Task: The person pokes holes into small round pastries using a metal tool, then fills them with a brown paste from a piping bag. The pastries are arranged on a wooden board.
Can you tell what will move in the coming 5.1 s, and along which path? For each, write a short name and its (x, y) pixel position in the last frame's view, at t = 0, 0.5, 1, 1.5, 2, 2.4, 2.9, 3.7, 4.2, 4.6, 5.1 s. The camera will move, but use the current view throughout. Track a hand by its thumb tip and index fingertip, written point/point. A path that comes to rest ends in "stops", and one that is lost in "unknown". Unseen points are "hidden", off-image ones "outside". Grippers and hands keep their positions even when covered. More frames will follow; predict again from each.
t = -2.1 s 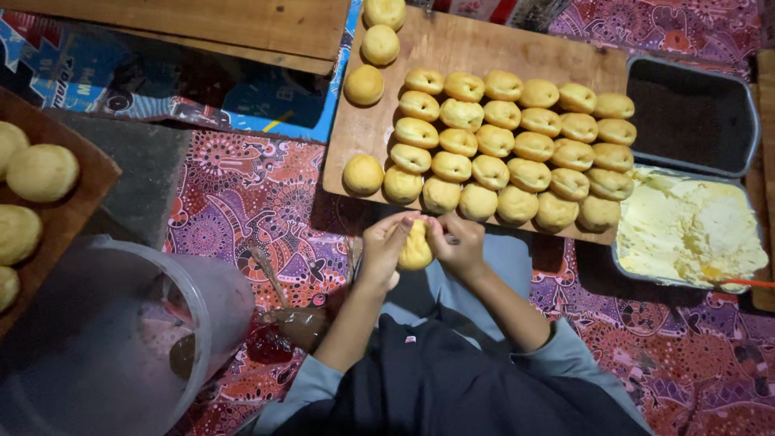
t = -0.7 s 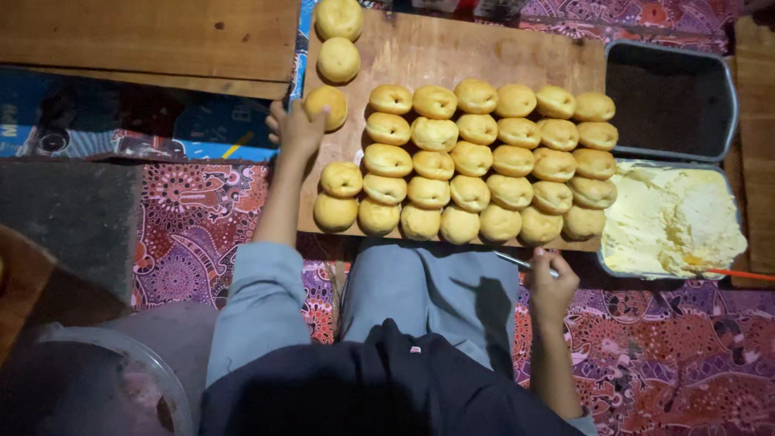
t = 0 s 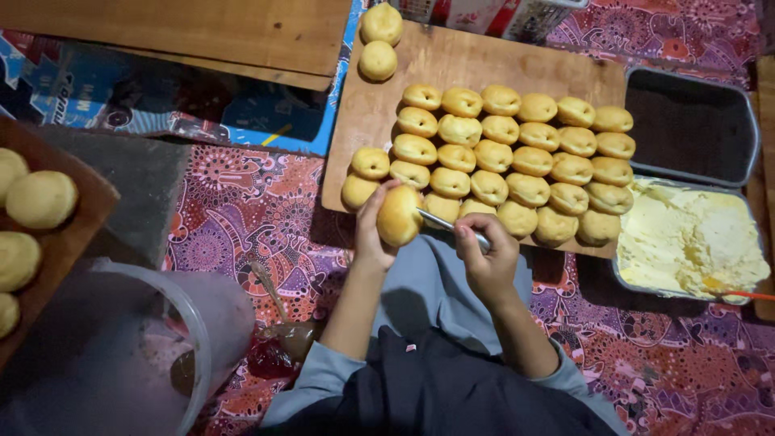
round golden pastry: (400, 214) (417, 272) (425, 268) (419, 246) (373, 143) (368, 137) stops
round golden pastry: (378, 61) (378, 61) (378, 61) (378, 61) (378, 61) (378, 61) (405, 133) (433, 256) (435, 231) (372, 113) (375, 103)
thin metal poking tool: (452, 228) (453, 261) (488, 243) (521, 225) (552, 209) (592, 225) (485, 189) (472, 261) (469, 230) (517, 196) (557, 198)
left hand: (378, 189)/(398, 181) (428, 243)/(432, 233) (415, 239)/(425, 234) (437, 268)/(420, 226) (369, 154)/(379, 136) (367, 68)/(355, 63) (390, 115)/(391, 109) (434, 225)/(449, 226) (456, 254)/(429, 200) (376, 125)/(379, 98) (369, 45)/(359, 50)
right hand: (461, 227)/(460, 227) (442, 252)/(444, 256) (441, 238)/(453, 255) (426, 221)/(434, 232) (578, 190)/(567, 201) (613, 209)/(600, 220) (492, 190)/(491, 188) (477, 237)/(475, 251) (458, 209)/(461, 220) (537, 176)/(529, 192) (576, 184)/(568, 195)

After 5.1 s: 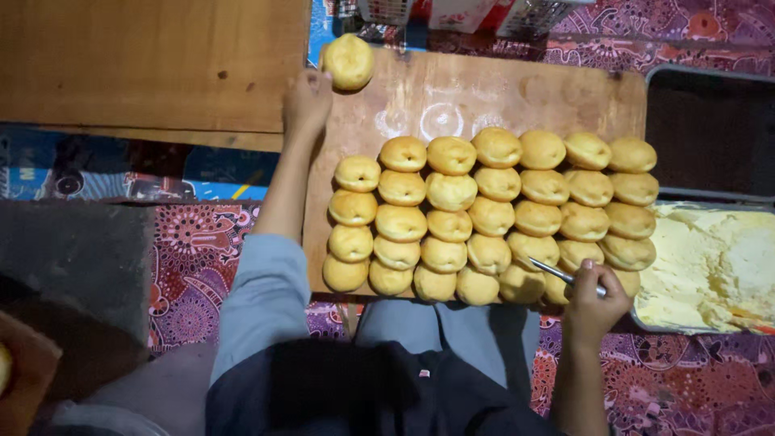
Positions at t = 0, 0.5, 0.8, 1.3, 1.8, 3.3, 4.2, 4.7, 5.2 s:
large round golden pastry: (348, 63) (404, 147) (402, 274) (421, 374) (418, 421) (402, 352) (326, 165) stops
thin metal poking tool: (566, 277) (507, 256) (460, 323) (472, 415) outside (531, 434) hidden hidden hidden
left hand: (329, 80)/(318, 83) (389, 150)/(382, 119) (376, 276)/(386, 242) (424, 401)/(422, 354) outside/(422, 395) (414, 394)/(393, 332) (297, 195)/(291, 157) (345, 420)/(344, 414) (276, 395)/(242, 429)
right hand: (588, 262)/(579, 274) (514, 261)/(520, 251) (474, 329)/(476, 322) (476, 402)/(477, 405) outside outside/(555, 435) (560, 343)/(566, 336) (525, 404)/(530, 369) (473, 404)/(475, 380)

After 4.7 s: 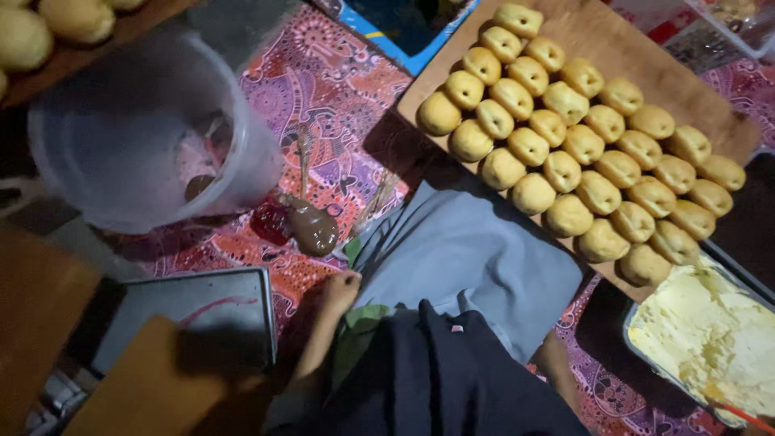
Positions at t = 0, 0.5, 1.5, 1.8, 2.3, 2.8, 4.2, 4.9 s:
piping bag of brown paste: (311, 226) (286, 230) (510, 324) (596, 369) (626, 354) (625, 349) (627, 360) (664, 343)
left hand: (360, 273)/(359, 271) (316, 223)/(273, 233) (497, 312)/(503, 300) (597, 384)/(595, 364) (617, 368)/(613, 350) (617, 361)/(612, 345) (618, 369)/(615, 357) (664, 354)/(657, 337)
right hand: (520, 340)/(537, 318) (490, 296)/(498, 284) (526, 294)/(522, 267) (599, 320)/(600, 316) (619, 303)/(615, 300) (625, 300)/(617, 301) (622, 310)/(619, 309) (661, 290)/(664, 295)

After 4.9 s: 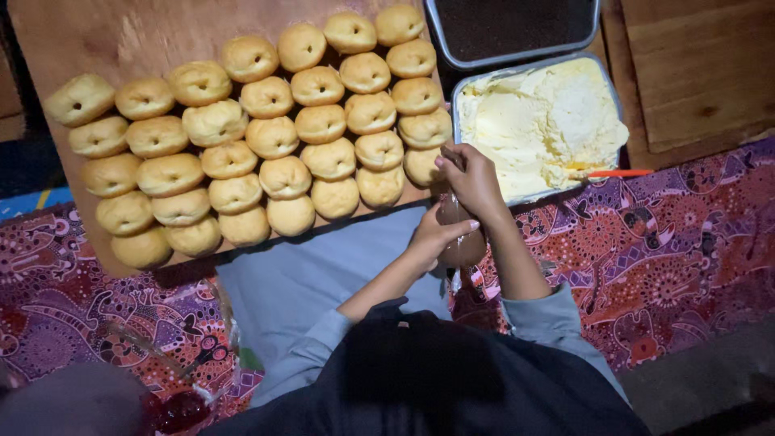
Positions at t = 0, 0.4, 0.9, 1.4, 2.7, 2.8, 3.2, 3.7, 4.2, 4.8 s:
piping bag of brown paste: (458, 228) (453, 214) (456, 224) (465, 235) (461, 213) (464, 217) (469, 203) (473, 179) (474, 176) (478, 181)
left hand: (473, 224)/(468, 201) (465, 212)/(463, 193) (469, 226)/(464, 205) (481, 241)/(473, 221) (473, 207)/(472, 195) (477, 212)/(473, 197) (478, 197)/(474, 176) (484, 167)/(483, 155) (479, 158)/(483, 158) (485, 168)/(484, 163)
right hand: (438, 161)/(448, 157) (433, 156)/(446, 146) (438, 171)/(450, 151) (444, 178)/(455, 162) (436, 143)/(446, 150) (438, 158)/(455, 156) (441, 146)/(456, 135) (436, 127)/(451, 119) (440, 110)/(446, 116) (441, 109)/(451, 117)

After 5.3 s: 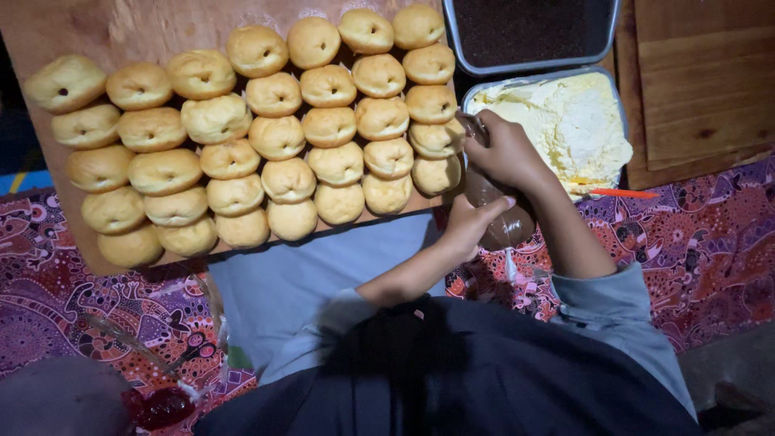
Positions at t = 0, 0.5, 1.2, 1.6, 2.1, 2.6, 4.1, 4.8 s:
piping bag of brown paste: (495, 203) (501, 161) (495, 158) (500, 163) (502, 138) (497, 124) (430, 279) (374, 297)
left hand: (509, 202)/(505, 191) (514, 153)/(512, 144) (502, 148)/(501, 146) (509, 158)/(507, 153) (518, 132)/(515, 125) (510, 116)/(511, 110) (447, 287)/(431, 252) (388, 306)/(374, 280)
right hand: (462, 143)/(476, 132) (455, 103)/(469, 100) (447, 91)/(456, 102) (451, 109)/(466, 109) (451, 82)/(468, 74) (445, 72)/(460, 68) (401, 226)/(405, 208) (345, 253)/(348, 246)

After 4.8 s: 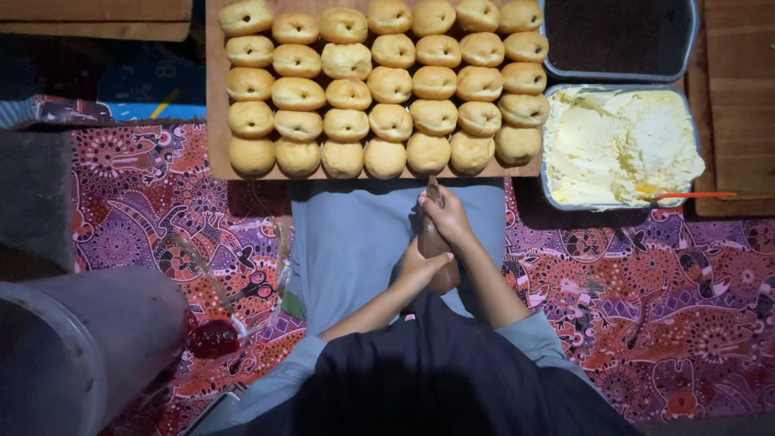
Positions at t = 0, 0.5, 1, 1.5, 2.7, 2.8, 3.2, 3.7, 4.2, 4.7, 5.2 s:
piping bag of brown paste: (437, 246) (432, 237) (428, 233) (451, 240) (469, 197) (468, 196) (469, 190) (472, 195) (482, 180) (480, 167) (479, 164)
left hand: (450, 255)/(438, 235) (445, 242)/(437, 225) (439, 237)/(430, 218) (463, 247)/(458, 230) (479, 196)/(478, 188) (478, 194)/(477, 183) (476, 183)/(474, 173) (479, 193)/(475, 186) (493, 179)/(493, 180) (488, 161)/(487, 161) (486, 157)/(487, 157)
right hand: (420, 199)/(422, 196) (422, 181)/(422, 189) (431, 171)/(429, 187) (436, 191)/(446, 184) (441, 146)/(452, 156) (440, 144)/(452, 156) (442, 133)/(451, 145) (446, 141)/(454, 146) (453, 124)/(466, 121) (449, 114)/(461, 115) (448, 110)/(460, 117)

